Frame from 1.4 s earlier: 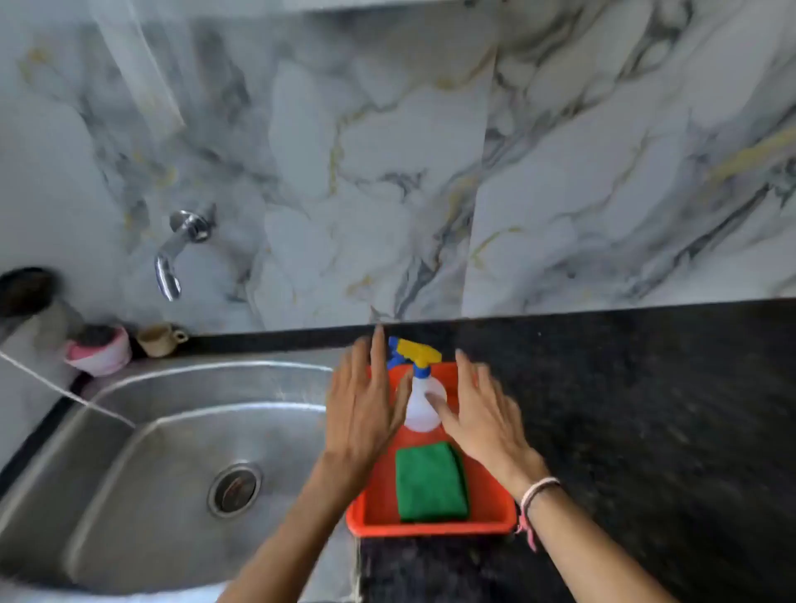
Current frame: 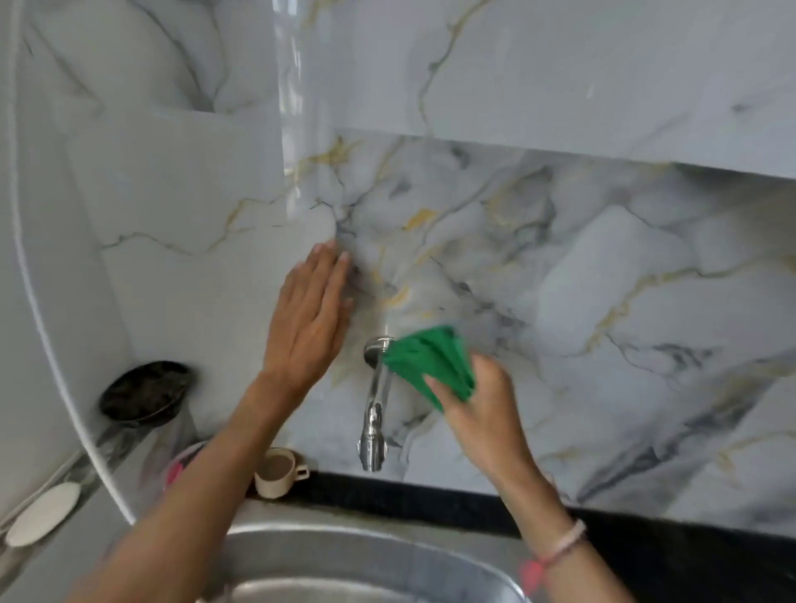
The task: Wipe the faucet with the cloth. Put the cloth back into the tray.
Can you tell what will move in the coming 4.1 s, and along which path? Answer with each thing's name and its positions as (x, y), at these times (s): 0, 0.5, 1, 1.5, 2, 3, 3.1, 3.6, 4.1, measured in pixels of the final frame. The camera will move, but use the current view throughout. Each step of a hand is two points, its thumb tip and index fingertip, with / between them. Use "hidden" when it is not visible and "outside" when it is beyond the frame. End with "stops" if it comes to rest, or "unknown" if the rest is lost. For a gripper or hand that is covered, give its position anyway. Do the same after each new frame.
green cloth: (432, 363) (404, 377) (391, 404) (344, 388) (367, 466) (426, 420) (396, 367) (388, 541) outside
left hand: (340, 295)/(334, 254) (344, 297)/(337, 253) (344, 300)/(339, 255) (344, 300)/(339, 255) (342, 298)/(338, 252) (342, 299)/(339, 254) (342, 300)/(339, 253) (361, 353)/(345, 320) outside
right hand: (432, 381)/(422, 369) (413, 402)/(401, 363) (390, 405)/(380, 393) (326, 343)/(365, 354) (348, 478)/(376, 433) (438, 384)/(428, 386) (373, 364)/(378, 349) (358, 540)/(359, 499) outside

